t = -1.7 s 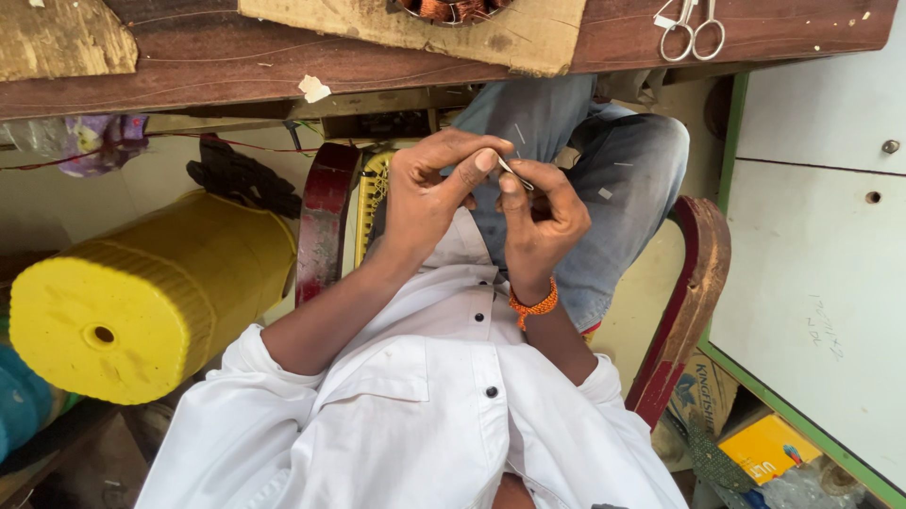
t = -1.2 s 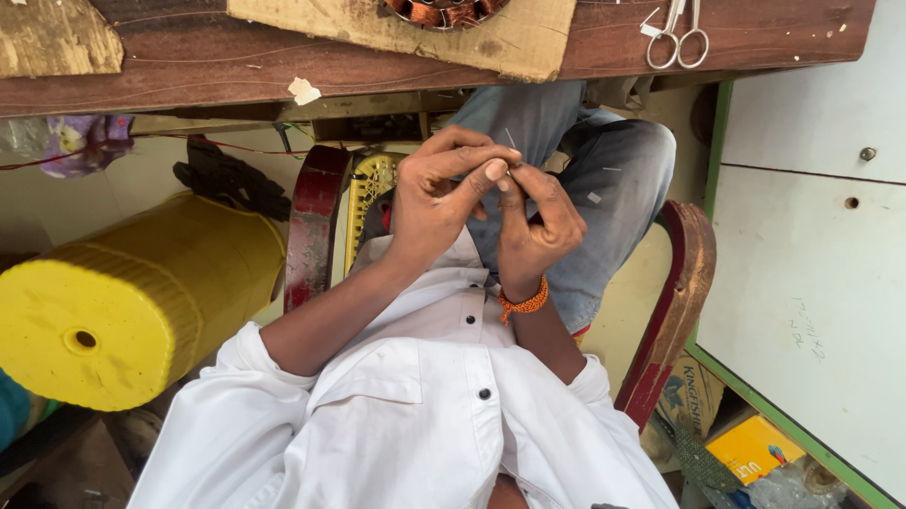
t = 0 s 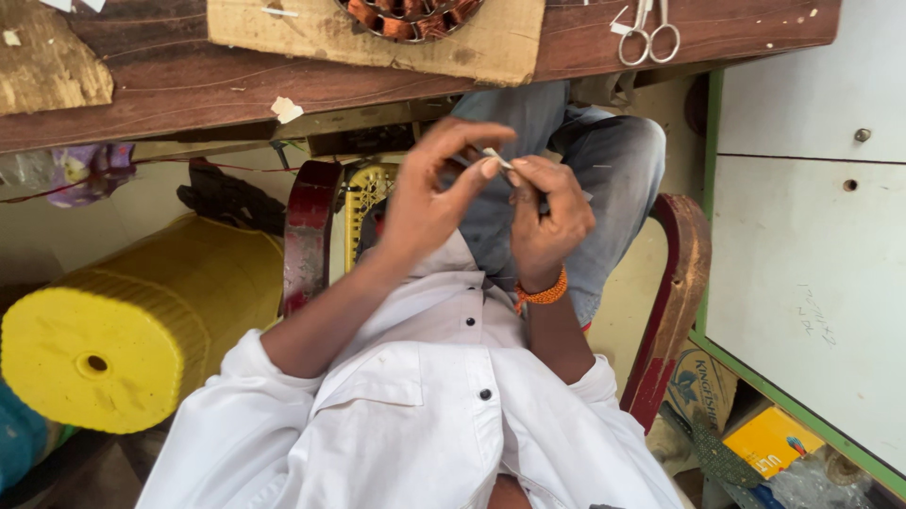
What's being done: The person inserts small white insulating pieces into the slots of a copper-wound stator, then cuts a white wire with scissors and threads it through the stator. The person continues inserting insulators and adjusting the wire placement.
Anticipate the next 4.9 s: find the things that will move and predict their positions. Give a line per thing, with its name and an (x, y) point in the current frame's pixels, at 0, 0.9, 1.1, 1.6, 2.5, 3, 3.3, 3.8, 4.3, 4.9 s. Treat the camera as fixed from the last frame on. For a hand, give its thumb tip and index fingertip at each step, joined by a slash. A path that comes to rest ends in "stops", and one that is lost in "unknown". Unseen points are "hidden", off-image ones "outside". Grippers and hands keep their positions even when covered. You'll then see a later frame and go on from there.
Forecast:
steel scissors: (653, 9) (661, 15) (659, 41) (586, 181) (596, 117) (591, 128) outside outside stops
small white insulating pieces: (497, 158) (491, 121) (512, 117) (578, 103) (581, 30) (584, 37) (504, 105) (464, 157) (522, 118) (542, 160)
left hand: (500, 167)/(508, 143) (482, 133)/(497, 137) (501, 124)/(512, 118) (565, 106)/(560, 112) (562, 25)/(554, 35) (580, 24)/(570, 38) (509, 85)/(519, 100) (462, 143)/(468, 136) (518, 111)/(521, 100) (545, 136)/(554, 129)
right hand: (514, 167)/(518, 165) (656, 56)/(691, 26) (653, 112)/(705, 31) (573, 271)/(549, 202) (580, 205)/(560, 192) (587, 207)/(564, 181) (734, 75)/(758, 15) unknown

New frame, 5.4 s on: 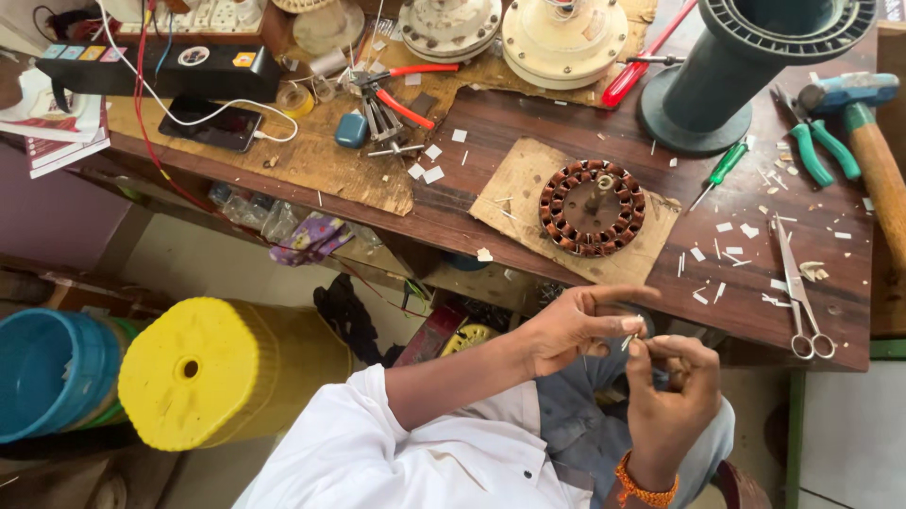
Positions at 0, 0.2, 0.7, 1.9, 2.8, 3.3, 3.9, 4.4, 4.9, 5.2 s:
small white insulating pieces: (630, 339) (641, 341) (643, 339) (608, 319) (600, 335) hidden hidden (577, 374) (546, 335) (667, 401)
long white wire-like strip: (378, 20) (378, 20) (378, 20) hidden hidden hidden (453, 72) (614, 192) (781, 411) (645, 489)
left hand: (634, 326)/(650, 297) (642, 327)/(659, 277) (635, 340)/(652, 291) (608, 323)/(620, 293) (597, 339)/(608, 336) unknown
right hand: (635, 343)/(666, 340) (647, 341)/(659, 335) (631, 347)/(630, 344) (602, 341)/(607, 326) (599, 350)/(599, 351) (697, 363)/(657, 358) (707, 391)/(669, 394) (621, 383)/(599, 356) outside outside

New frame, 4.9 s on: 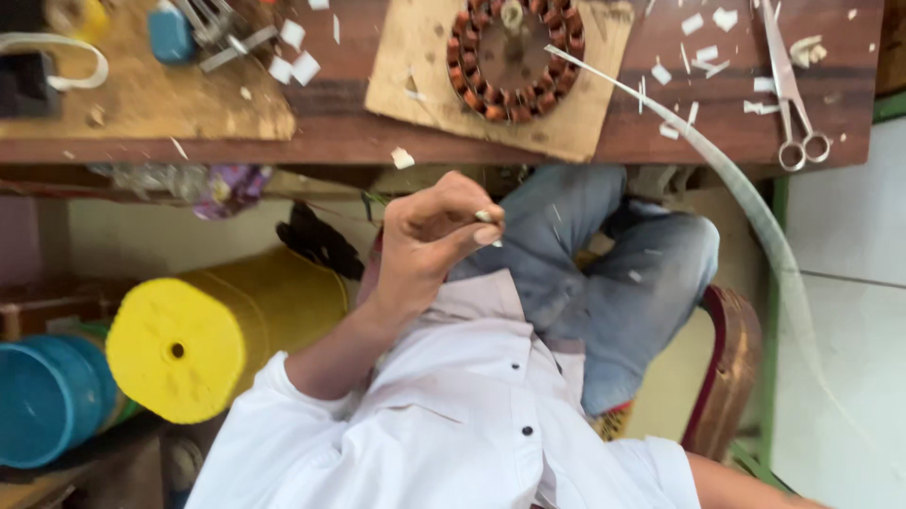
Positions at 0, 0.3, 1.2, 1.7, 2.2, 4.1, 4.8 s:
steel scissors: (786, 85) (786, 85) (786, 85) (786, 85) (786, 85) (790, 143) outside
small white insulating pieces: (487, 222) (634, 250) (625, 228) (620, 246) (604, 222) hidden outside
long white wire-like strip: (757, 219) (583, 352) (591, 314) (597, 316) (625, 213) hidden outside
left hand: (499, 237)/(498, 222) (631, 260)/(640, 248) (618, 235)/(632, 225) (620, 229)/(635, 216) (606, 209)/(611, 192) unknown
right hand: outside (809, 353)/(796, 357) (631, 246)/(618, 247) (639, 249)/(617, 242) (605, 231)/(598, 226) (761, 209)/(830, 142) (597, 67)/(583, 32)

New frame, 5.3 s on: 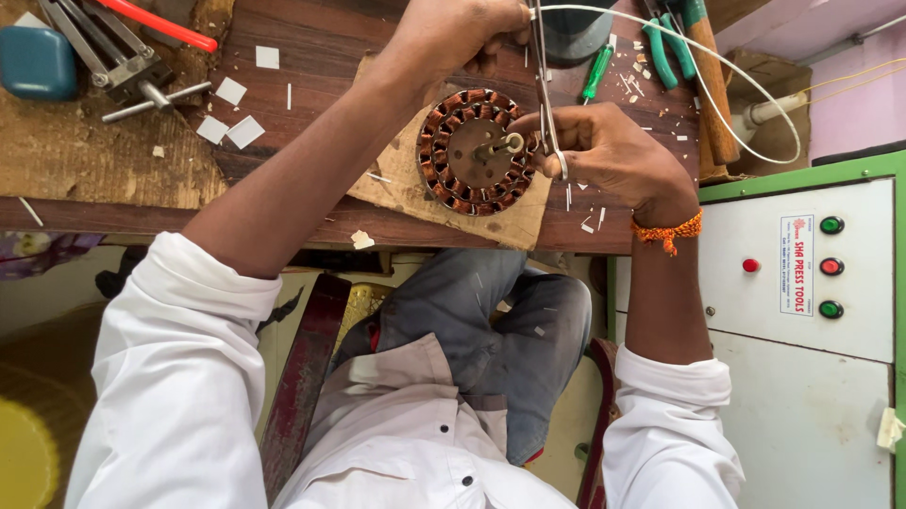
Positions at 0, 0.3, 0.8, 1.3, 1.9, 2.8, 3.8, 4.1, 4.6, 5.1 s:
steel scissors: (545, 93) (546, 91) (538, 91) (583, 158) (581, 139) stops
small white insulating pieces: (531, 13) (532, 11) (513, 20) (450, 71) (380, 128) (461, 72) (487, 153) (486, 165) (485, 170) (489, 156)
long white wire-like strip: (736, 68) (737, 65) (728, 81) (686, 191) stops
left hand: (526, 18)/(518, 38) (527, 13)/(519, 38) (511, 18)/(504, 42) (427, 83)/(421, 81) (379, 130)/(389, 127) (454, 73)/(465, 63) (474, 157)/(487, 139) (465, 164)/(489, 150) (463, 169)/(487, 156) (482, 166)/(493, 145)
right hand: (536, 170)/(515, 129) (537, 170)/(513, 127) (534, 170)/(519, 152) (582, 195)/(601, 169) (582, 156)/(559, 153) (533, 124)/(527, 115) (503, 176)/(502, 180) (502, 180)/(500, 188) (500, 184)/(498, 187) (506, 170)/(511, 162)

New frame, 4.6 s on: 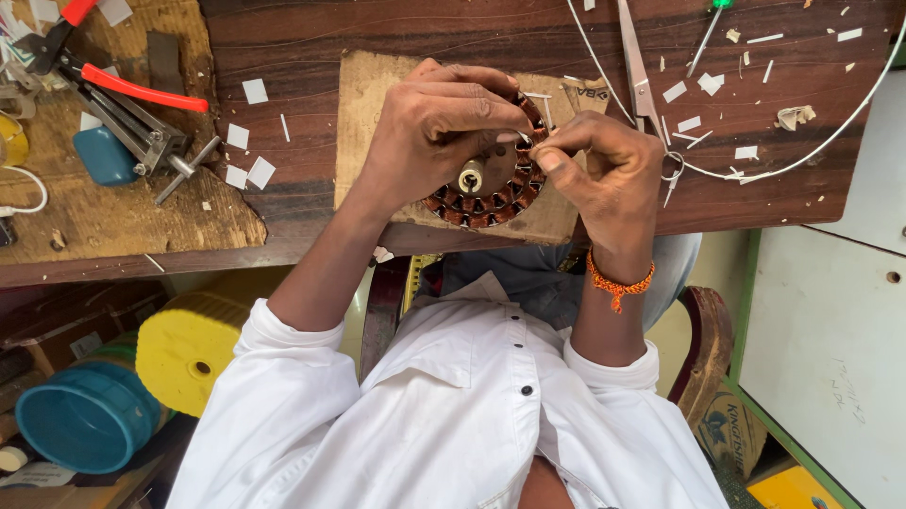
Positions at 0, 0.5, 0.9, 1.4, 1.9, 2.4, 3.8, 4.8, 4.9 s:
left hand: (500, 134)/(521, 123) (517, 135)/(525, 112) (523, 136)/(524, 121) (518, 140)/(515, 121) (518, 144)/(507, 128) (524, 145)/(526, 106) (520, 138)/(555, 112) (548, 141)/(562, 110) (545, 143)/(559, 109)
right hand: (542, 153)/(546, 148) (540, 147)/(556, 121) (551, 145)/(564, 133) (544, 151)/(558, 130) (538, 147)/(556, 129) (538, 139)/(551, 128) (547, 129)/(567, 111) (572, 138)/(573, 125) (563, 137)/(569, 123)

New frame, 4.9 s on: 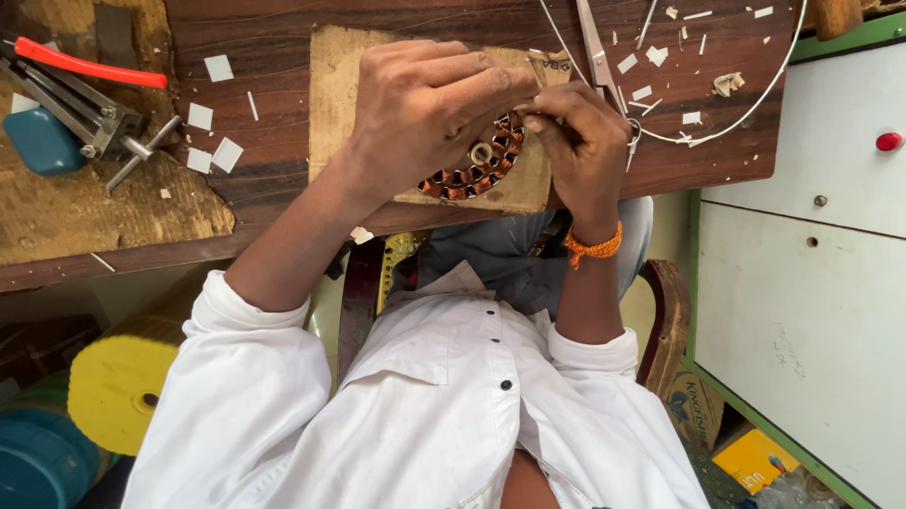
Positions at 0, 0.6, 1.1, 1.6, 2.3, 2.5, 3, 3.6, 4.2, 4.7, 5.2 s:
small white insulating pieces: hidden (534, 87) (520, 65) (499, 19) outside outside outside outside outside (502, 7) outside
left hand: (514, 113)/(526, 76) (524, 95)/(524, 72) (507, 62)/(511, 45) (488, 23)/(487, 4) outside outside outside outside outside (489, 10)/outside (466, 5)/outside
right hand: (526, 115)/(530, 102) (524, 123)/(536, 112) (595, 123)/(589, 123) (522, 106)/(530, 87) (511, 121)/(516, 109) (513, 116)/(505, 103) (518, 123)/(513, 118) (526, 116)/(511, 115) (535, 91)/(536, 80) (625, 87)/(603, 84) (500, 128)/(507, 106)

